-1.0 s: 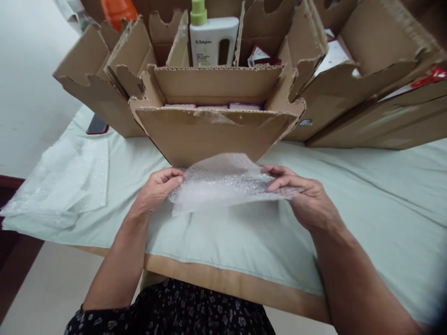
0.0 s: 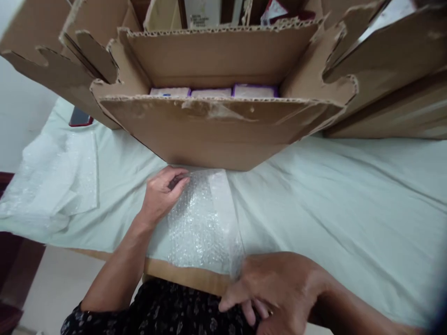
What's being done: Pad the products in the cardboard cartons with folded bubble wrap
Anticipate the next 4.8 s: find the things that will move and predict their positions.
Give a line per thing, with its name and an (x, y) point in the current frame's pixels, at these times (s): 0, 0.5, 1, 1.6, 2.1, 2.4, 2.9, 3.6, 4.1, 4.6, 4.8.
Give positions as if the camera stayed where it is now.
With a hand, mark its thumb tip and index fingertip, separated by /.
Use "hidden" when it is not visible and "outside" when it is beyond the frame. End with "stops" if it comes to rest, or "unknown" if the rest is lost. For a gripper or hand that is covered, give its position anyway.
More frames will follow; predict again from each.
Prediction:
clear bubble wrap sheet: (204, 221) (206, 226) (220, 221) (213, 224) (219, 221) (219, 221) (217, 227) (222, 229) (223, 218) (220, 221) (223, 231)
left hand: (187, 177)/(189, 176) (190, 182)/(194, 173) (224, 229)/(218, 192) (231, 247)/(235, 205) (209, 237)/(215, 203) (186, 249)/(193, 218) (188, 267)/(198, 235) (182, 223)/(186, 202) (179, 216)/(182, 189) (179, 213)/(177, 202) (180, 222)/(171, 224)
right hand: outside/(219, 320) (228, 252)/(216, 234) (223, 218)/(224, 188) (221, 219)/(221, 187) (238, 225)/(230, 201) (280, 246)/(263, 231) (264, 256)/(251, 253) (255, 261)/(261, 221) (261, 228)/(263, 225) (257, 219)/(265, 223) (265, 229)/(271, 226)

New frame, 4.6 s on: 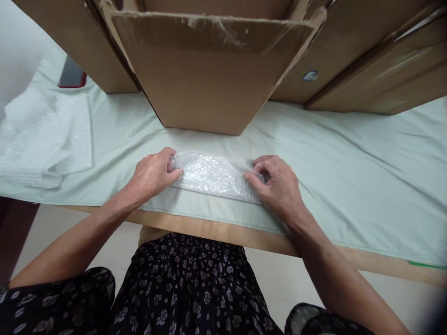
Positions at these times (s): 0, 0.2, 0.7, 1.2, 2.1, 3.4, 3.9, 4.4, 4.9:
clear bubble wrap sheet: (215, 176) (218, 179) (218, 177) (220, 179) (228, 199) hidden (208, 36) (233, 27) (233, 27)
left hand: (178, 170)/(176, 161) (180, 174)/(171, 175) (196, 191)/(198, 163) (204, 204)/(208, 180) (183, 185)/(191, 178) outside (142, 42)/(143, 44) outside (160, 70)/(152, 41)
right hand: (247, 173)/(254, 176) (254, 174)/(259, 172) (235, 188)/(235, 160) (251, 199)/(246, 176) (267, 211)/(263, 185) unknown

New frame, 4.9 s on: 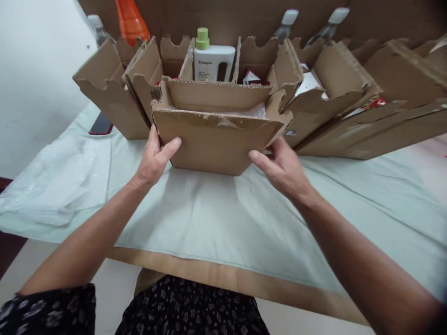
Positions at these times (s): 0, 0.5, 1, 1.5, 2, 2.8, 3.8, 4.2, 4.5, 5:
clear bubble wrap sheet: (230, 112) (173, 159) (217, 153) (191, 154) (202, 133) (213, 69) stops
cardboard carton of purple-white packs: (218, 130) (168, 173) (218, 172) (191, 164) (198, 144) (208, 75) stops
cardboard carton of red packets: (154, 74) (154, 74) (154, 74) (154, 74) (154, 74) (154, 74) (190, 139) (202, 160) (223, 160) (247, 142)
left hand: (180, 140)/(174, 118) (144, 205)/(120, 177) (178, 201)/(155, 164) (201, 250)/(158, 209) (225, 234)/(200, 196) (219, 172)/(219, 159) (148, 158)/(149, 153) (152, 170)/(156, 159) (173, 181)/(175, 171) (188, 178)/(187, 158)
right hand: (250, 151)/(255, 134) (224, 186)/(227, 154) (262, 202)/(263, 178) (244, 126)/(228, 114) (232, 134)/(223, 115) (235, 137)/(223, 150) unknown

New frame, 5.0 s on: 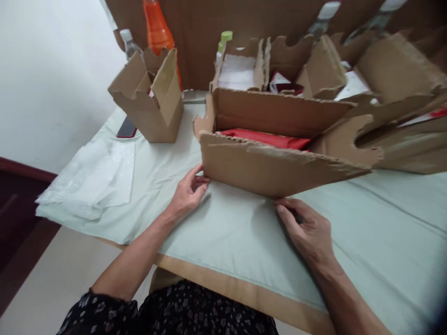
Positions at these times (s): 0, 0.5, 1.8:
cardboard carton of red packets: (272, 149) (272, 134) (272, 134)
left hand: (207, 184)/(206, 164) (174, 188)/(174, 173) (223, 221)/(226, 224)
right hand: (279, 205)/(276, 203) (266, 207)/(268, 192) (268, 215)/(261, 206)

